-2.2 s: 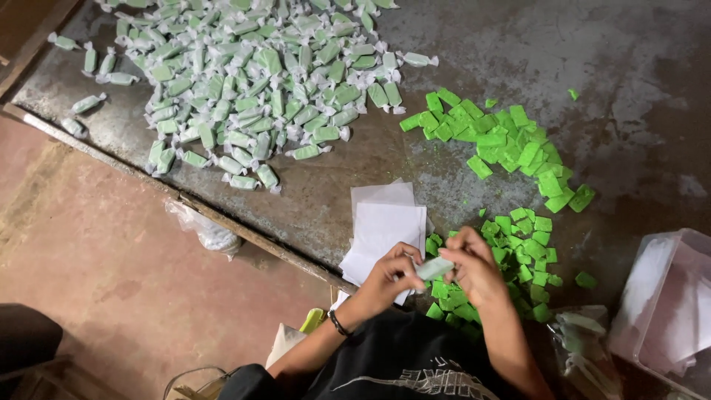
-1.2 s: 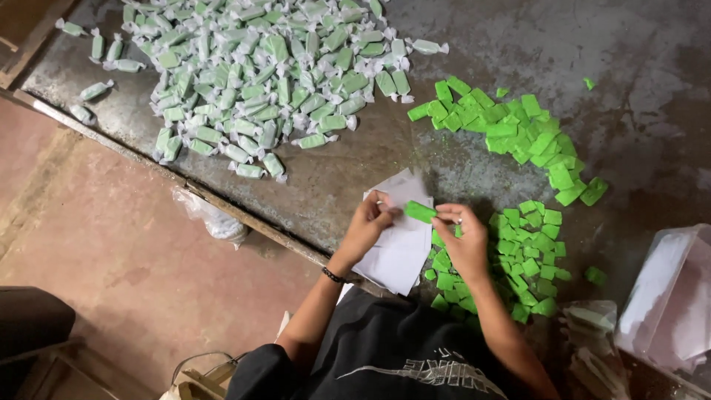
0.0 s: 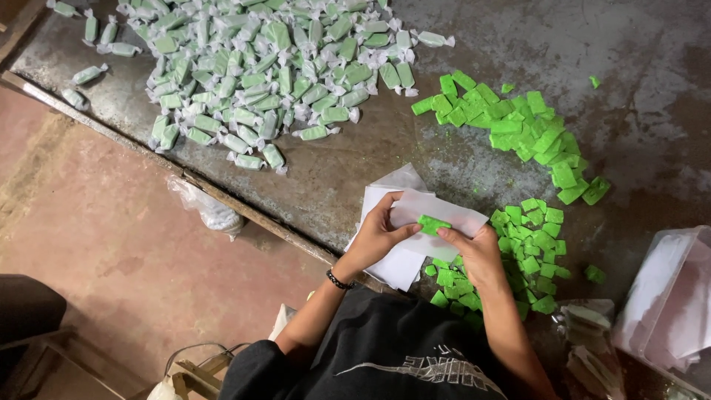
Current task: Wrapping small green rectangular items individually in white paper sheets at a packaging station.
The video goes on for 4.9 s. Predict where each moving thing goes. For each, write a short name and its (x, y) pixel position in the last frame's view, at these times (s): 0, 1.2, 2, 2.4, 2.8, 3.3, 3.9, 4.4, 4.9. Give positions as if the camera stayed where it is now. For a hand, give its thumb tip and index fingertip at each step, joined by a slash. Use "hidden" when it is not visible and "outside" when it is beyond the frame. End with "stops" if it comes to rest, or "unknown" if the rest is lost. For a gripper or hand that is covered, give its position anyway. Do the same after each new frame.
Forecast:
green rectangular candy: (564, 176) (564, 176) (564, 176) (564, 176) (564, 176) (554, 180) (423, 229) (431, 231) (429, 229)
white wrapping paper sheet: hidden (399, 220) (399, 220) (399, 220) (399, 220) (399, 220) (406, 232) (433, 237) (440, 241)
left hand: (420, 228)/(414, 196) (427, 231)/(425, 228) (426, 237)/(424, 226) (425, 231)/(423, 239) (410, 235)/(414, 238) (373, 211)/(365, 213) (394, 224)/(397, 220) (419, 231)/(408, 206) (418, 232)/(407, 204)
right hand: (434, 230)/(443, 215) (437, 236)/(456, 197) (445, 232)/(446, 227) (460, 225)/(469, 230) (453, 228)/(453, 220) (553, 187)/(562, 180) (433, 229)/(432, 224) (443, 232)/(447, 207) (435, 239)/(435, 230)

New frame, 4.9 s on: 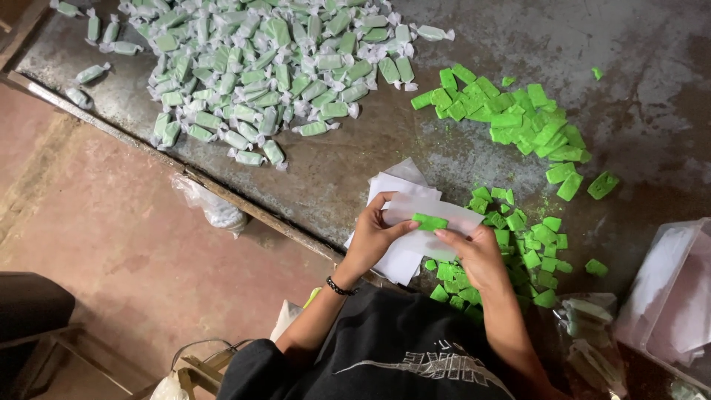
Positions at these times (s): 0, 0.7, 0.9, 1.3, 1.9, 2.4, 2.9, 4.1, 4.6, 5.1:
green rectangular candy: (429, 222) (436, 230) (442, 235) (439, 237) (442, 247) (437, 245) (437, 238) (439, 248) hidden hidden
white wrapping paper sheet: (431, 226) (435, 230) (436, 239) (437, 240) (437, 245) (434, 241) (437, 236) (436, 247) hidden hidden
white wrapping paper sheet: hidden hidden (394, 212) (394, 212) (394, 212) (394, 212) (394, 212) (394, 212) (394, 212) (401, 229)
left hand: (418, 225)/(407, 198) (391, 217)/(394, 202) (433, 247)/(434, 244) (434, 240)/(426, 231) (436, 258)/(437, 245) (439, 254)/(440, 240) (430, 240)/(428, 230) (430, 257)/(419, 259) (380, 206)/(364, 205) (370, 206)/(361, 215)
right hand: (435, 233)/(436, 223) (446, 234)/(449, 222) (443, 244)/(441, 229) (446, 242)/(476, 190) (453, 245)/(453, 237) (452, 245)/(451, 235) (438, 247)/(447, 239) (453, 239)/(461, 242) (452, 244)/(462, 221) (472, 242)/(471, 225)

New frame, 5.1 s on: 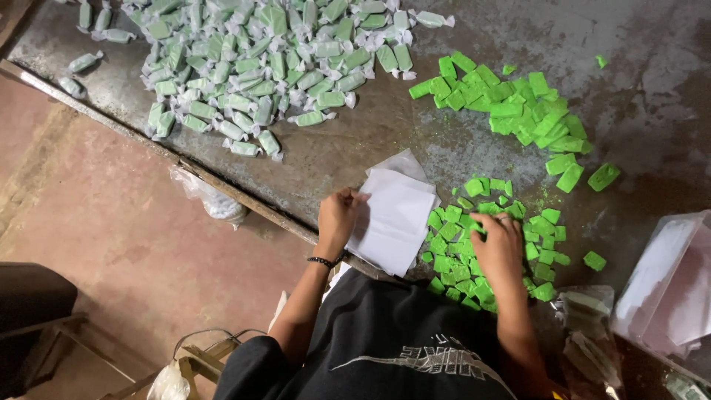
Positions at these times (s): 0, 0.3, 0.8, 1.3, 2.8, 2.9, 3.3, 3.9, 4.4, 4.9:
green rectangular candy: (570, 178) (570, 178) (572, 180) (420, 207) (419, 225) (417, 228) (416, 235) (419, 234) (427, 227) (423, 235)
white wrapping paper sheet: (394, 220) (387, 217) (385, 222) (361, 227) (392, 221) (391, 222) (395, 230) (396, 234) (410, 224) (391, 230)
green rectangular candy: (560, 164) (560, 164) (561, 166) (467, 158) stops
left hand: (369, 197)/(360, 206) (358, 194)/(356, 194) (361, 196)/(352, 198) (408, 198)/(415, 190) (414, 241)/(421, 208) (420, 242)/(418, 235) (415, 237)/(421, 222) (416, 231)/(412, 189) (385, 202)/(391, 187) (425, 244)/(422, 241)
right hand: (472, 234)/(472, 218) (502, 211)/(492, 197) (562, 176)/(574, 163) (433, 212)/(436, 207) (437, 229)/(439, 222) (431, 236)/(428, 231) (429, 242)/(431, 233) (434, 236)/(437, 225) (446, 228)/(448, 218) (430, 245)/(437, 236)

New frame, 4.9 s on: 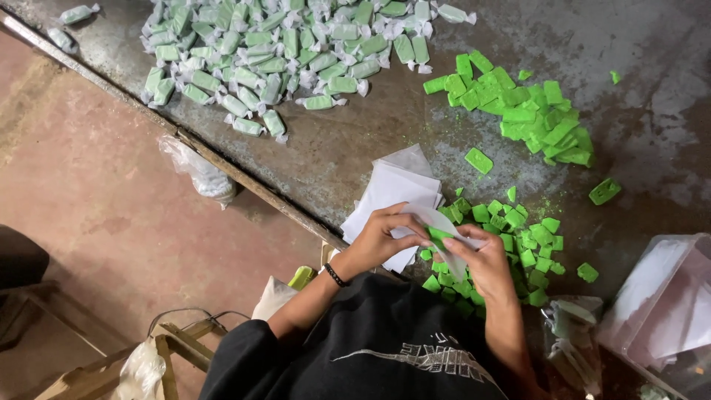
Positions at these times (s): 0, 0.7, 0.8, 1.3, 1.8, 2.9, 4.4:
green rectangular candy: (440, 237) (436, 230) (435, 231) (437, 230) (442, 236) (449, 239) (349, 123)
white wrapping paper sheet: (439, 233) (435, 221) (435, 223) (439, 223) (448, 222) (449, 239) (349, 123)
left hand: (432, 244)/(430, 241) (431, 223)/(420, 189) (428, 221)/(406, 163) (430, 227)/(424, 197) (428, 240)/(414, 183) (433, 238)/(433, 241) (342, 163)/(305, 130)
right hand: (435, 245)/(442, 237) (442, 235)/(466, 201) (446, 231)/(466, 199) (448, 236)/(455, 208) (448, 234)/(460, 212) (468, 234)/(474, 235) (466, 223)/(464, 225)

